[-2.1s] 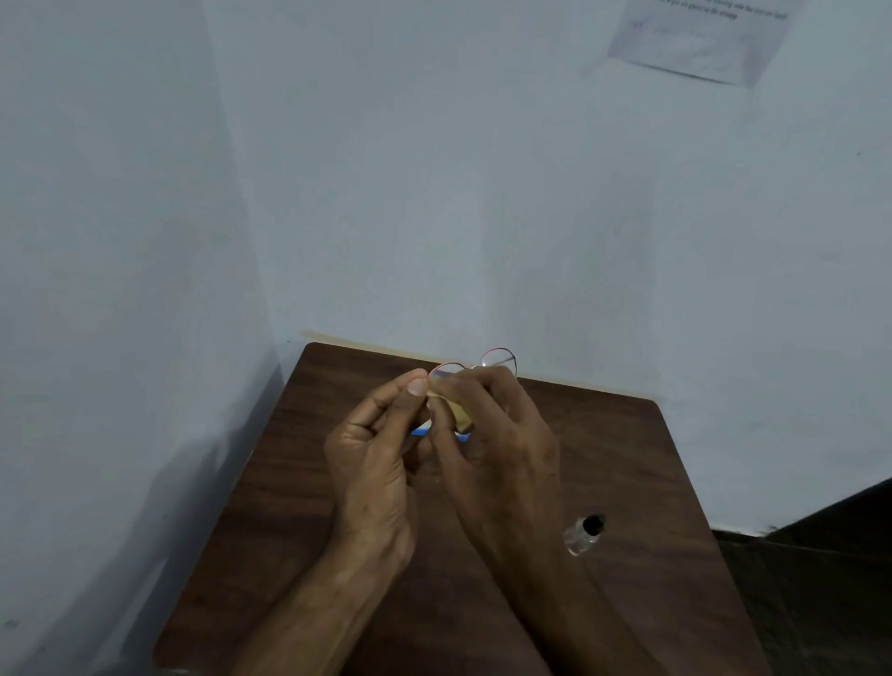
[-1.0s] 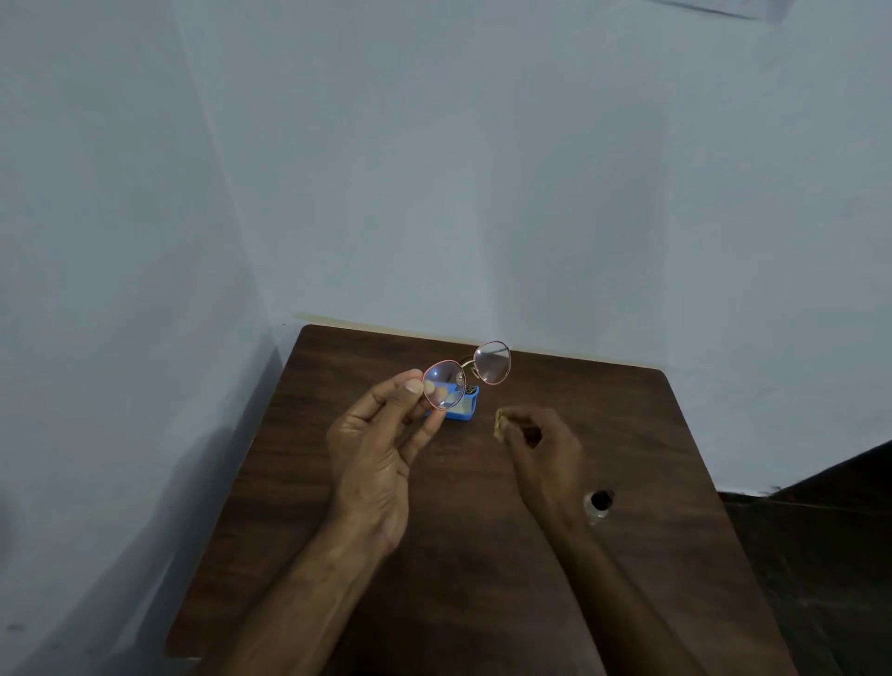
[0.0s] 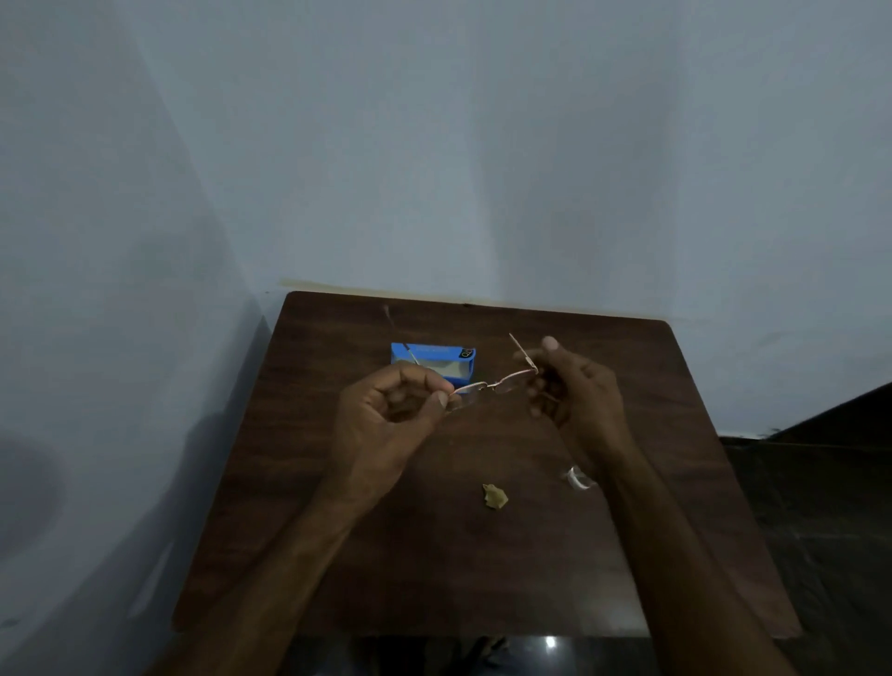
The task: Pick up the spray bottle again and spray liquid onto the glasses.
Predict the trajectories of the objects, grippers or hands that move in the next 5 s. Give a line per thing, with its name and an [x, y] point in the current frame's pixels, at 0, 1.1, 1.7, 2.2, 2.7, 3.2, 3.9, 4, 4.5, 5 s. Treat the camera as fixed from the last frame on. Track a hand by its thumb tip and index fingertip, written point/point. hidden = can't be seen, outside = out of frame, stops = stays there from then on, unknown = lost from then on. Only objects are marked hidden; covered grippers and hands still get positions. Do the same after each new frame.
wire-rimmed eyeglasses: [489, 385] [509, 383] [543, 392] [544, 367] [520, 350] [513, 344] [507, 335] [510, 336] [503, 342] [512, 362]
clear spray bottle with black nozzle: [580, 475] [580, 475] [596, 467] [635, 456] [668, 418] [589, 368] [570, 373] [563, 371] [619, 382] [608, 426]
left hand: [441, 396]/[446, 385] [459, 391]/[449, 366] [496, 395]/[484, 372] [504, 379]/[481, 355] [479, 363]/[465, 345] [476, 359]/[456, 340] [468, 357]/[453, 335] [471, 357]/[456, 337] [467, 361]/[451, 343] [483, 389]/[468, 371]
right hand: [545, 344]/[519, 357] [595, 378]/[601, 356] [579, 479]/[597, 447] [621, 440]/[604, 417] [640, 384]/[567, 374] [547, 376]/[547, 323] [523, 390]/[520, 330] [521, 386]/[513, 329] [561, 391]/[579, 342] [564, 434]/[586, 418]

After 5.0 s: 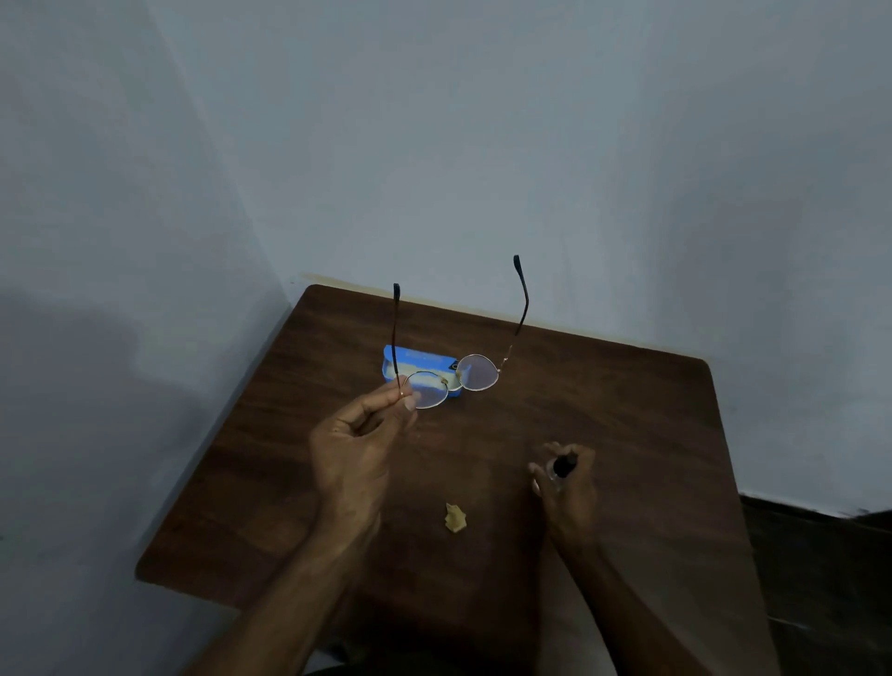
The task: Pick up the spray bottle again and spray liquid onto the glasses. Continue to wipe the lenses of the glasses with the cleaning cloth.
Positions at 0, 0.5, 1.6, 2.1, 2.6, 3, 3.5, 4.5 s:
wire-rimmed eyeglasses: [452, 383] [453, 389] [428, 397] [416, 395] [419, 396] [412, 394] [413, 405] [397, 415]
yellow cleaning cloth: [454, 518] [454, 518] [454, 518] [454, 518] [454, 518] [436, 524] [381, 408] [367, 413]
clear spray bottle with black nozzle: [559, 470] [553, 478] [471, 488] [513, 474] stops
left hand: [413, 407]/[403, 386] [413, 412]/[403, 388] [386, 412]/[380, 391] [373, 410]/[366, 390] [375, 407]/[371, 388] [365, 407]/[365, 386] [372, 423]/[367, 397] [357, 432]/[350, 405]
right hand: [534, 469]/[561, 456] [523, 479]/[553, 449] [490, 500]/[491, 468] [511, 484]/[529, 467] [481, 521]/[492, 515] [433, 523]/[437, 516] [377, 410]/[386, 402] [364, 413]/[360, 402]

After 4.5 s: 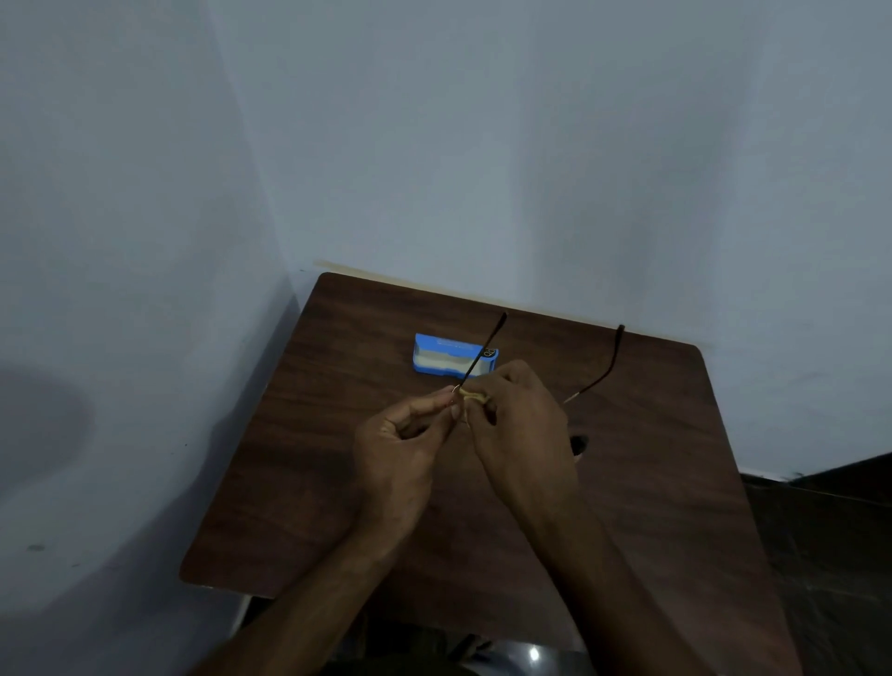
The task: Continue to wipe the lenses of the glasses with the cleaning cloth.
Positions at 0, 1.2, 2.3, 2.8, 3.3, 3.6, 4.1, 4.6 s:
wire-rimmed eyeglasses: [496, 397] [506, 411] [520, 426] [519, 429] [508, 419] [501, 421] [492, 419] [496, 415]
yellow cleaning cloth: [474, 396] [482, 405] [498, 419] [495, 429] [524, 418] [514, 415] [505, 419] [518, 415]
left hand: [456, 415]/[448, 389] [463, 426]/[460, 403] [471, 438]/[472, 414] [471, 438]/[471, 415] [468, 425]/[457, 403] [465, 428]/[455, 405] [457, 424]/[449, 402] [460, 419]/[451, 400]
right hand: [469, 396]/[461, 386] [481, 402]/[474, 402] [495, 417]/[486, 407] [488, 432]/[483, 421] [535, 424]/[537, 410] [521, 424]/[519, 408] [511, 426]/[508, 413] [520, 419]/[517, 408]

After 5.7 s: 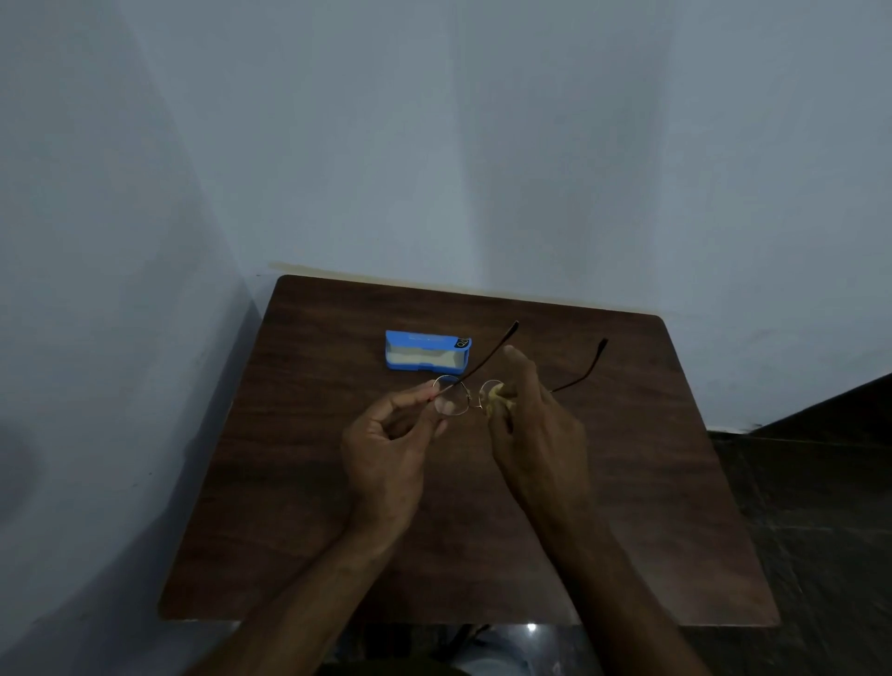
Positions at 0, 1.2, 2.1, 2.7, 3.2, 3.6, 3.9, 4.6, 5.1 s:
wire-rimmed eyeglasses: [475, 403] [496, 409] [493, 400] [488, 400] [477, 400] [478, 399] [486, 397] [495, 400] [477, 401]
yellow cleaning cloth: [498, 397] [526, 385] [520, 397] [511, 394] [511, 401] [487, 401] [494, 394] [510, 392] [525, 406]
left hand: [443, 405]/[432, 385] [460, 410]/[449, 388] [461, 410]/[453, 395] [462, 416]/[457, 405] [440, 393]/[442, 391] [442, 395]/[448, 396] [464, 405]/[472, 401] [463, 402]/[475, 406] [432, 395]/[444, 396]
right hand: [494, 405]/[511, 349] [525, 400]/[538, 352] [508, 423]/[518, 380] [517, 414]/[517, 368] [501, 409]/[502, 372] [482, 409]/[485, 380] [497, 406]/[496, 391] [513, 405]/[514, 387] [530, 406]/[531, 393]

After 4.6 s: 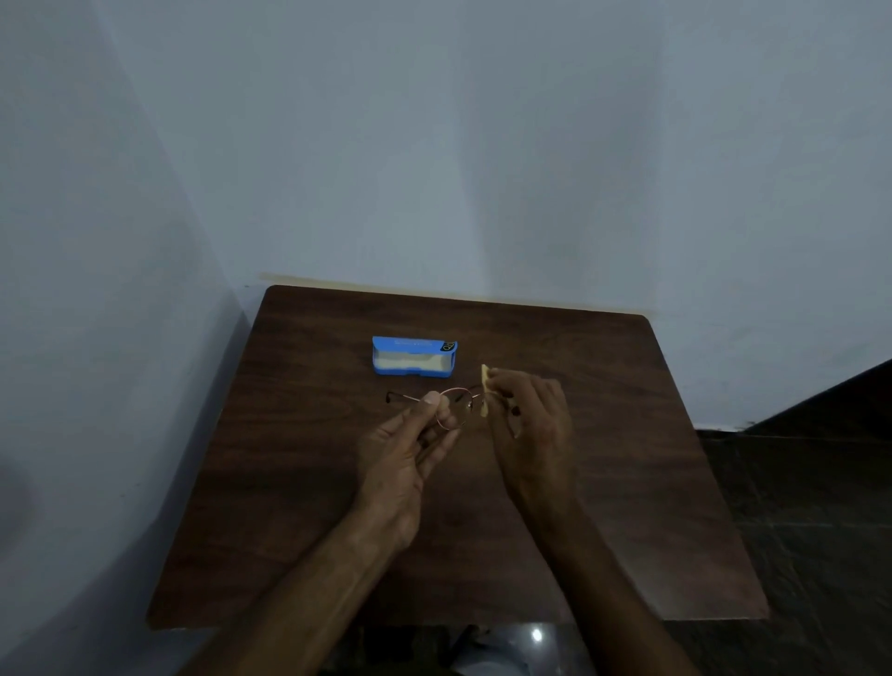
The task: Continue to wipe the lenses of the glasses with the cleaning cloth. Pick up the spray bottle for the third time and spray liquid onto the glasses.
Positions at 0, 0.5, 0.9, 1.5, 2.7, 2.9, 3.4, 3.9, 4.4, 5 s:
wire-rimmed eyeglasses: [471, 397] [453, 398] [448, 393] [444, 401] [450, 439] [444, 438] [423, 433] [406, 408] [400, 401] [401, 396]
yellow cleaning cloth: [486, 389] [501, 402] [504, 393] [512, 414] [490, 488] stops
clear spray bottle with black nozzle: [535, 443] [535, 443] [535, 443] [535, 443] [535, 443] [535, 443] [537, 437] [517, 401] [469, 379] [483, 364]
left hand: [439, 400]/[451, 403] [409, 394]/[421, 394] [401, 388]/[412, 387] [395, 392]/[409, 395] [400, 435]/[407, 411] [394, 434]/[401, 411] [372, 426]/[377, 402] [356, 405]/[360, 381] [350, 400]/[352, 376] [351, 392]/[353, 369]
right hand: [490, 401]/[490, 384] [505, 402]/[506, 389] [497, 406]/[508, 386] [510, 422]/[518, 398] [492, 480]/[496, 491] [515, 469]/[537, 468] [522, 437]/[534, 426] [507, 410]/[483, 390] [494, 429]/[457, 407] [484, 414]/[467, 378]

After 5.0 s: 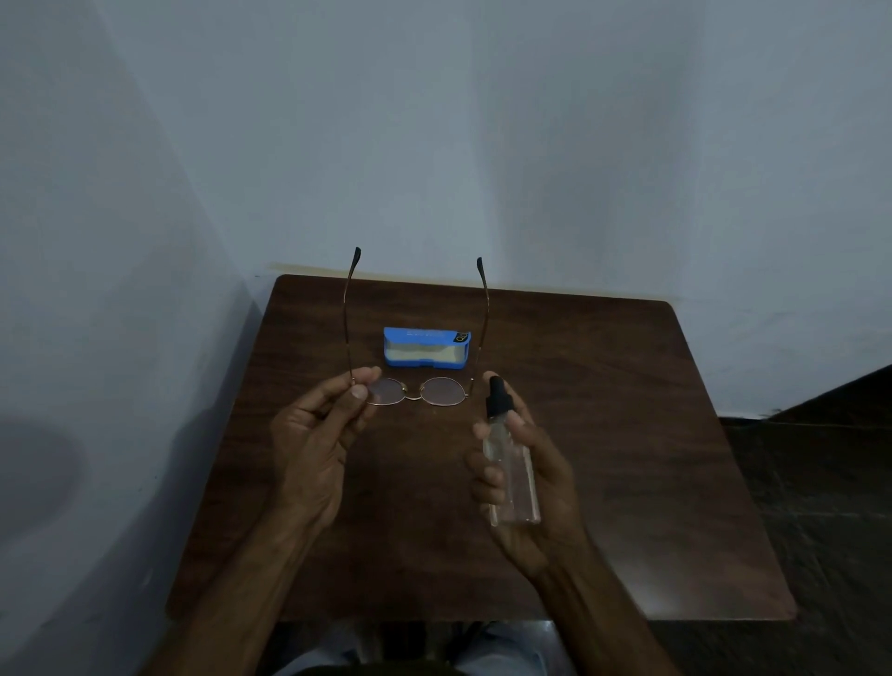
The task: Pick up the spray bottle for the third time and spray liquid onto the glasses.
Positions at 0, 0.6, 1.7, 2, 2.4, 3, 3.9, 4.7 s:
wire-rimmed eyeglasses: [413, 396] [414, 399] [417, 407] [423, 412] [422, 418] [429, 409] [417, 405] [414, 408]
clear spray bottle with black nozzle: [509, 460] [497, 467] [495, 477] [497, 482] [513, 467] [405, 519] [368, 475] [408, 443]
left hand: [361, 392]/[362, 369] [362, 393]/[364, 370] [367, 400]/[367, 377] [373, 406]/[375, 382] [372, 409]/[374, 387] [380, 410]/[382, 387] [373, 409]/[377, 388] [388, 406]/[391, 390]
right hand: [500, 418]/[482, 377] [509, 407]/[474, 383] [497, 415]/[484, 398] [494, 418]/[482, 400] [517, 398]/[503, 380] [408, 432]/[401, 415] [395, 396]/[386, 394] [438, 367]/[433, 348]

